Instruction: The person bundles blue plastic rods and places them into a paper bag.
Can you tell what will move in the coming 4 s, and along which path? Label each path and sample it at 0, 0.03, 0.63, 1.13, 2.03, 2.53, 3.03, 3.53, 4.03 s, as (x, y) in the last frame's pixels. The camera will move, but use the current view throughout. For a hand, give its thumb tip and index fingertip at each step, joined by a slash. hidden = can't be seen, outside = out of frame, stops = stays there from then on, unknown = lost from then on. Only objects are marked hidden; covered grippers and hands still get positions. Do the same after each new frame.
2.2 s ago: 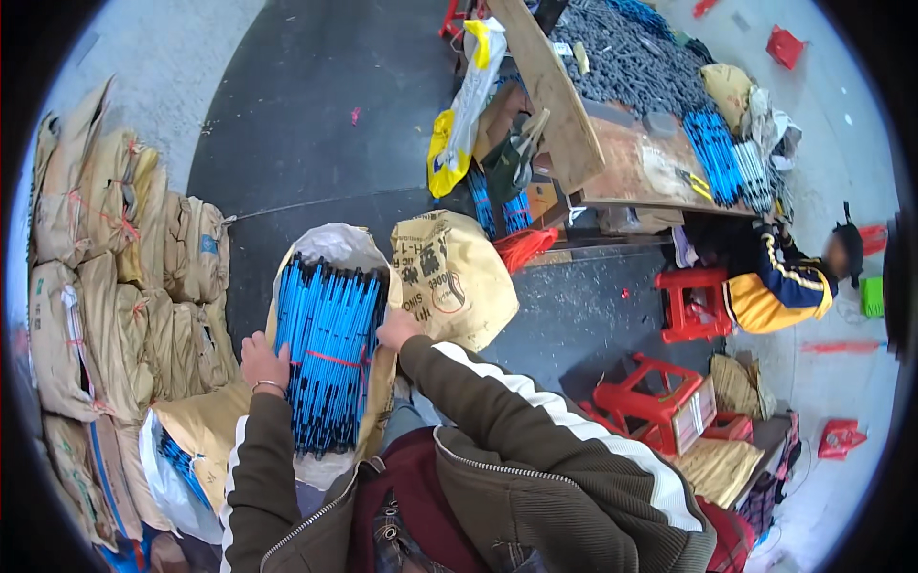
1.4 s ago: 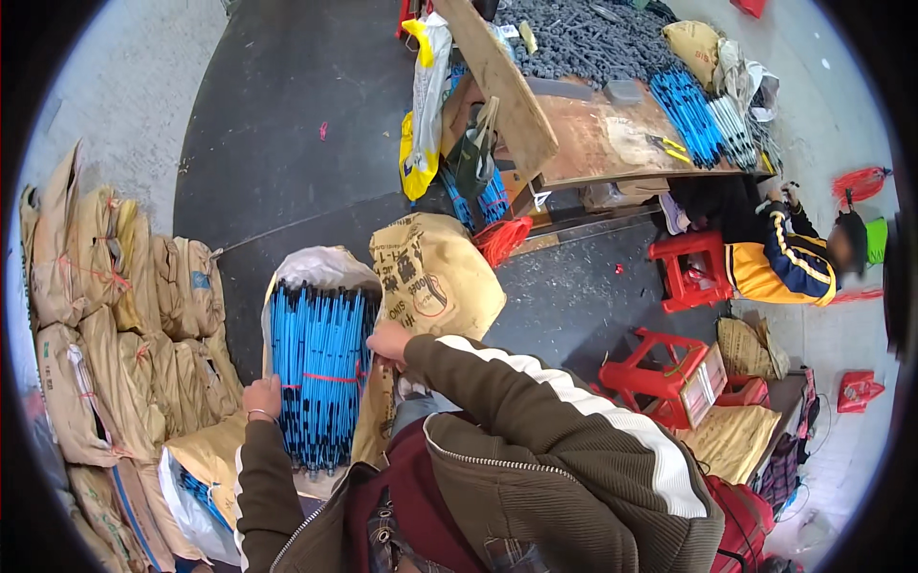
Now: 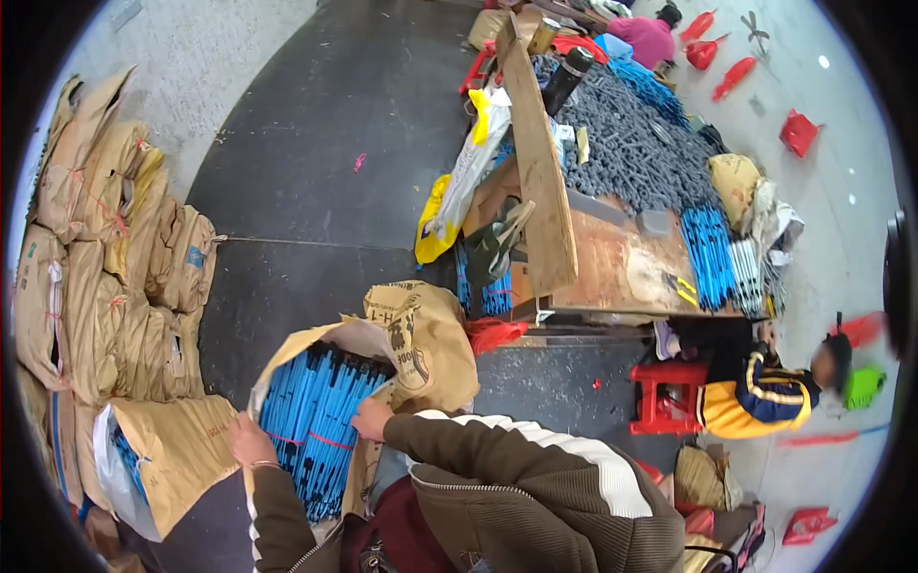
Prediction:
brown paper bag filled with blue rods: (321, 423) (316, 418) (277, 397) (302, 419) (239, 290) (187, 207) (180, 212) (158, 218) (166, 208)
left hand: (255, 423)/(252, 422) (245, 417)/(242, 417) (224, 386)/(212, 397) (240, 411)/(237, 406) (179, 280)/(178, 270) (159, 204)/(158, 204) (143, 223)/(141, 225) (121, 232)/(118, 237) (124, 219)/(121, 225)
right hand: (354, 421)/(362, 426) (348, 420)/(356, 427) (336, 423)/(342, 421) (385, 443)/(392, 440) (291, 329)/(291, 323) (206, 222)/(207, 223) (211, 225)/(215, 228) (166, 220)/(171, 225) (180, 196)/(185, 208)

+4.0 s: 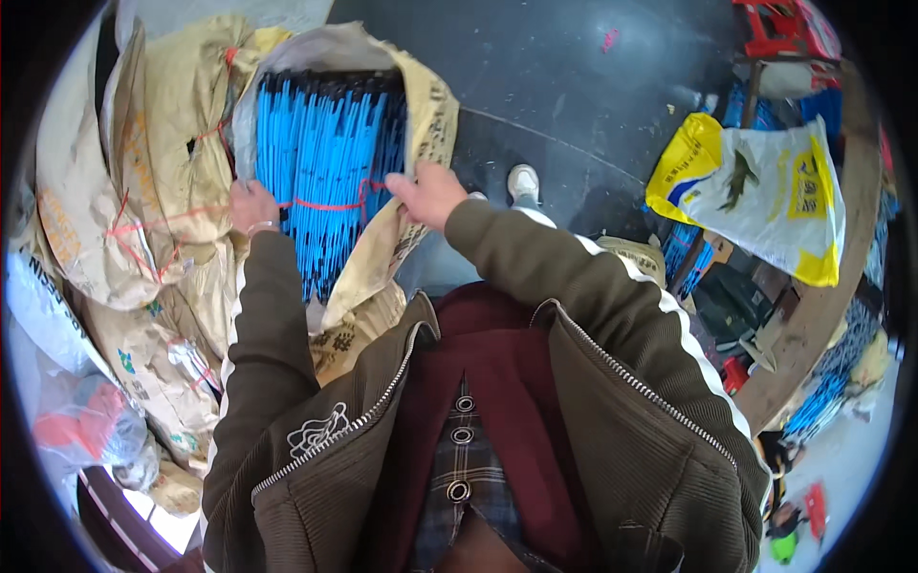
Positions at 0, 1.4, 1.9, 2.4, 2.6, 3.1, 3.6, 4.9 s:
brown paper bag filled with blue rods: (347, 169) (452, 243) (386, 174) (417, 128) (488, 153) (675, 273) (633, 253) (459, 217)
yellow-handled pliers: (786, 415) (786, 415) (786, 415) (786, 415) (786, 415) (786, 415) (784, 403) (672, 361)
left hand: (249, 180)/(243, 185) (345, 238)/(332, 237) (274, 154)/(269, 159) (315, 43)/(306, 40) (350, 42)/(331, 39) (600, 237)/(588, 223) (550, 252)/(537, 242) (470, 212)/(459, 191)
right hand: (398, 187)/(407, 198) (493, 264)/(497, 257) (402, 206)/(410, 204) (710, 281)/(715, 271) (771, 411)/(774, 413) (778, 419)/(783, 419) (783, 404)/(793, 400) (672, 374)/(674, 325)

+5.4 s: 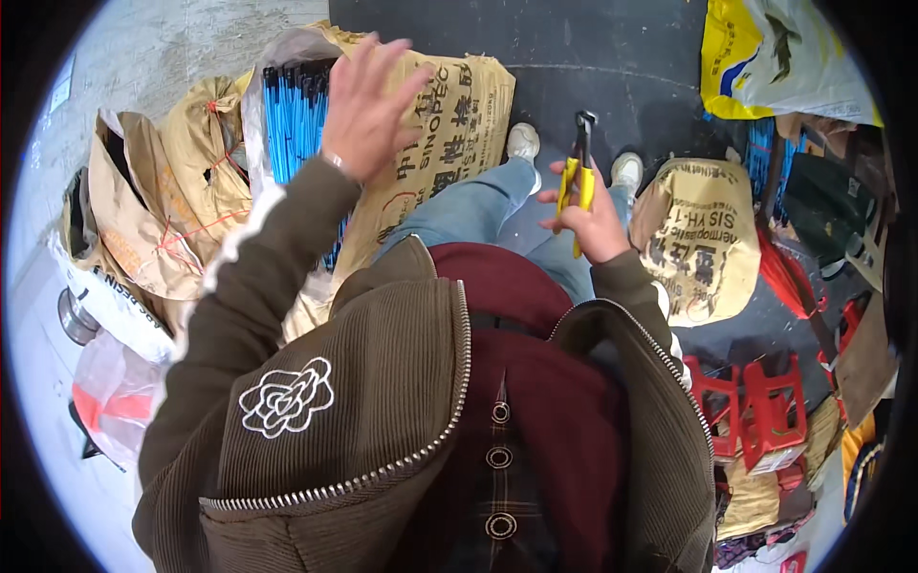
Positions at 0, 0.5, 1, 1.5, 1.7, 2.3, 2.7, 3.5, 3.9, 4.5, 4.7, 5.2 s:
brown paper bag filled with blue rods: (409, 140) (409, 140) (318, 151) (322, 156) (320, 160) (343, 165) (372, 154) (362, 163) (322, 153) (366, 141) (365, 147) (350, 143)
yellow-handled pliers: (579, 169) (560, 177) (571, 153) (502, 158) (501, 147) (493, 110) (555, 115) (539, 126) (508, 119) outside outside (241, 96)
left hand: (412, 110)/(414, 59) (363, 166)/(340, 141) (283, 124)/(268, 117) (280, 108)/(285, 98) (279, 116)/(286, 106) (301, 227)/(302, 223) (303, 222)/(299, 221) (362, 230)/(362, 224) (282, 183)/(292, 179) (303, 103)/(312, 95) (303, 102)/(310, 103) (292, 110)/(297, 114)
right hand: (564, 207)/(566, 155) (550, 216)/(551, 158) (579, 202)/(569, 164) (513, 199)/(511, 157) (511, 195)/(510, 148) (520, 147)/(515, 97) (574, 152)/(568, 99) (563, 162)/(547, 111) (534, 157)/(518, 109) outside outside (265, 45)/(250, 81)

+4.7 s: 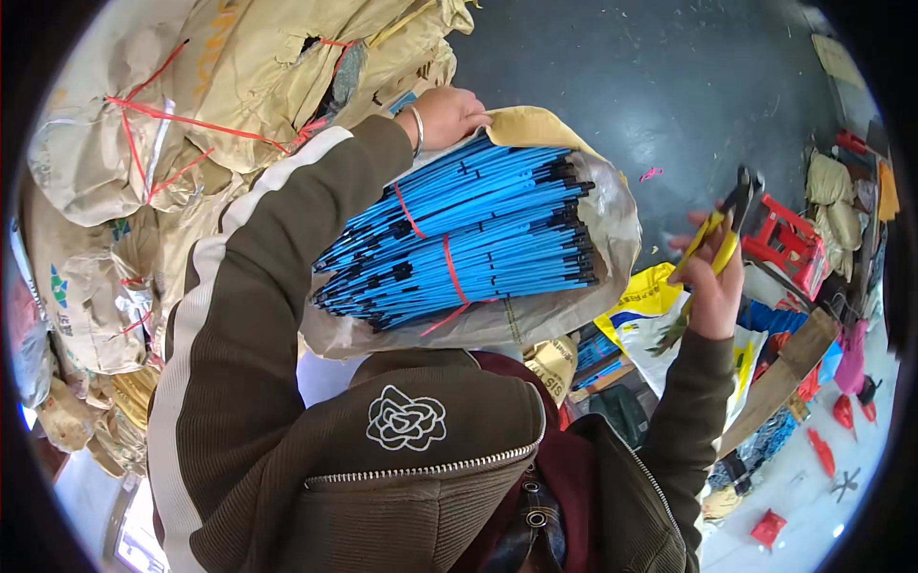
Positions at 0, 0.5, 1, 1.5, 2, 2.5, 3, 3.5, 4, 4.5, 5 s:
brown paper bag filled with blue rods: (473, 236) (478, 232) (475, 231) (479, 230) (476, 231) (484, 236) (442, 244) (418, 251) (400, 260) (392, 255) (421, 244)
yellow-handled pliers: (723, 229) (544, 101) (531, 98) (538, 107) (544, 117) (550, 131) (709, 131) (363, 152) (345, 181) (349, 181) (588, 96)
left hand: (486, 125)/(479, 123) (477, 126)/(468, 127) (477, 125)/(469, 129) (479, 125)/(474, 127) (477, 135)/(477, 135) (486, 127)/(479, 130) (352, 171)/(346, 169) (336, 206)/(336, 206) (326, 217)/(327, 213) (322, 214)/(320, 211) (308, 200)/(304, 198)
right hand: (695, 264)/(711, 203) (599, 104)/(533, 71) (585, 106)/(520, 65) (586, 120)/(524, 74) (587, 135)/(536, 88) (598, 142)/(585, 125) (696, 143)/(669, 107) (413, 141)/(345, 126) (378, 163)/(325, 162) (380, 165)/(350, 155) (586, 126)/(571, 86)

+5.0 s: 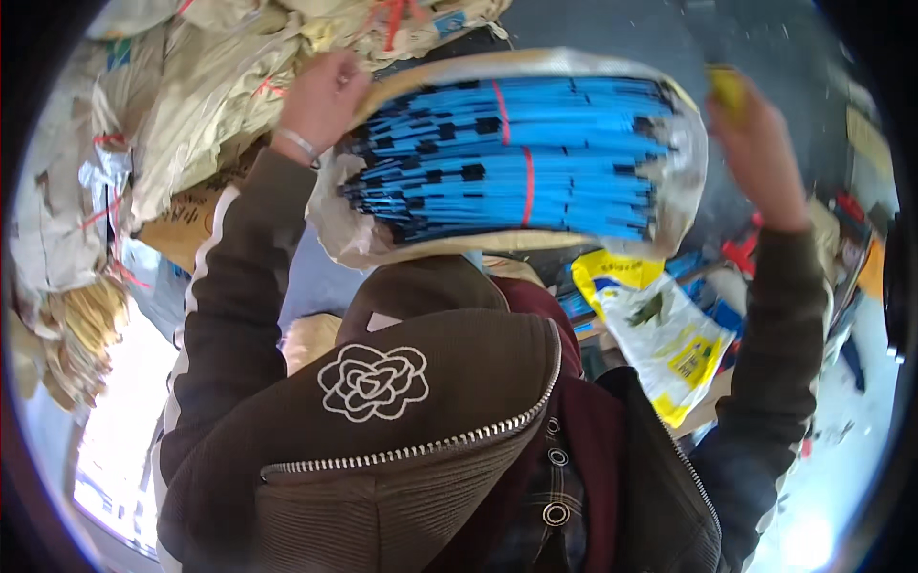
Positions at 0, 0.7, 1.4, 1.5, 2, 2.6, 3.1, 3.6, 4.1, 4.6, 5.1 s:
brown paper bag filled with blue rods: (509, 158) (511, 225) (497, 184) (498, 181) (491, 193) (484, 196) (484, 204) (492, 165) (498, 187) (496, 189) (541, 163)
yellow-handled pliers: (727, 92) (486, 341) (456, 300) (455, 300) (446, 270) (437, 259) (444, 270) (457, 280) (439, 262) (433, 276) (456, 329)
left hand: (374, 74)/(368, 71) (468, 241)/(509, 243) (448, 195)/(451, 188) (445, 191)/(448, 185) (439, 231)/(430, 225) (438, 239)/(432, 241) (445, 254)/(447, 248) (484, 238)/(472, 206) (495, 227)/(497, 215) (496, 225)/(496, 212) (494, 184)/(472, 174)
right hand: (719, 113)/(713, 76) (464, 349)/(492, 327) (435, 316)/(466, 297) (436, 317)/(466, 297) (429, 300)/(461, 267) (411, 292)/(446, 252) (426, 298)/(429, 280) (451, 307)/(453, 298) (419, 286)/(427, 261) (404, 301)/(418, 268) (449, 345)/(447, 341)

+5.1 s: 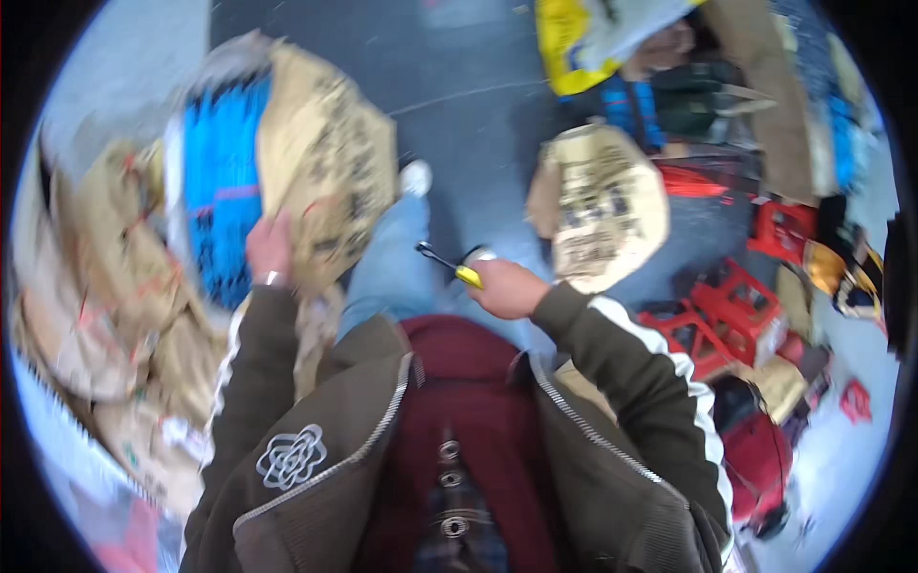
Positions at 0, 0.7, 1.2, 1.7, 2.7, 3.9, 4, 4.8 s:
brown paper bag filled with blue rods: (280, 169) (301, 169) (303, 174) (320, 162) (299, 163) (224, 259) (225, 257) (237, 216)
yellow-handled pliers: (456, 268) (825, 189) hidden hidden hidden hidden hidden hidden
red plastic string: hidden hidden hidden hidden hidden hidden (291, 276) (277, 247)
left hand: (284, 211)/(285, 225) (297, 255)/(293, 245) (257, 260)/(255, 255) (239, 260)/(249, 266) (304, 250)/(311, 245) (301, 308)/(282, 276) (304, 308)/(288, 278) (248, 246)/(257, 237)
right hand: (469, 284)/(479, 283) (815, 185)/(824, 208) (804, 173)/(805, 173) (730, 227)/(730, 227) (603, 394)/(600, 401) (278, 264)/(275, 274) (284, 259)/(283, 269) (299, 263)/(314, 271)

